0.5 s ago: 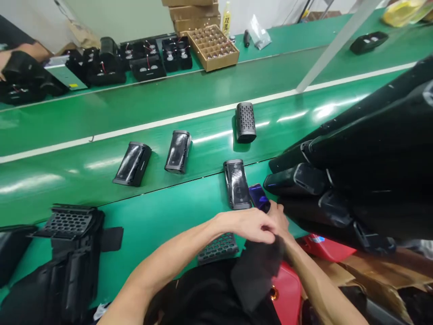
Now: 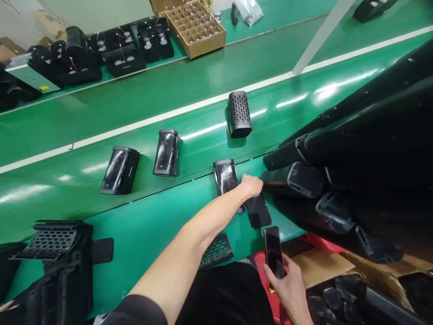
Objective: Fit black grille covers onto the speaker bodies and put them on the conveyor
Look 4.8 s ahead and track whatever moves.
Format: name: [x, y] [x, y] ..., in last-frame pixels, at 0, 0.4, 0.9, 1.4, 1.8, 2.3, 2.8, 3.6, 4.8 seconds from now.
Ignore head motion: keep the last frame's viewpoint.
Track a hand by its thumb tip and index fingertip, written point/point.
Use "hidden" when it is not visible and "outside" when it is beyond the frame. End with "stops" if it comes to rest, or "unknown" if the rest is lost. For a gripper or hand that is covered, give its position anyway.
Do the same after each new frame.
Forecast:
black mesh fabric sheet: [258, 209] [254, 214] [216, 262] [216, 270] [214, 263] [215, 253] [212, 256] [206, 268] [210, 266]
smartphone with dark blue screen: [273, 251] [262, 215] [259, 224] stops
left hand: [256, 191]/[258, 191] [258, 209]/[256, 198] [212, 262]/[221, 241] [210, 261]/[215, 263] [212, 253]/[213, 259] [204, 252]/[201, 256] [192, 252]/[189, 254] [180, 270]/[180, 257] [180, 265]/[183, 255]
right hand: [266, 260]/[275, 254] [261, 223]/[268, 217] [223, 245]/[226, 227] [218, 259]/[221, 242] [214, 262]/[214, 248] [223, 240]/[227, 234] [221, 240]/[225, 238] [222, 255]/[229, 245] [226, 247]/[233, 242]

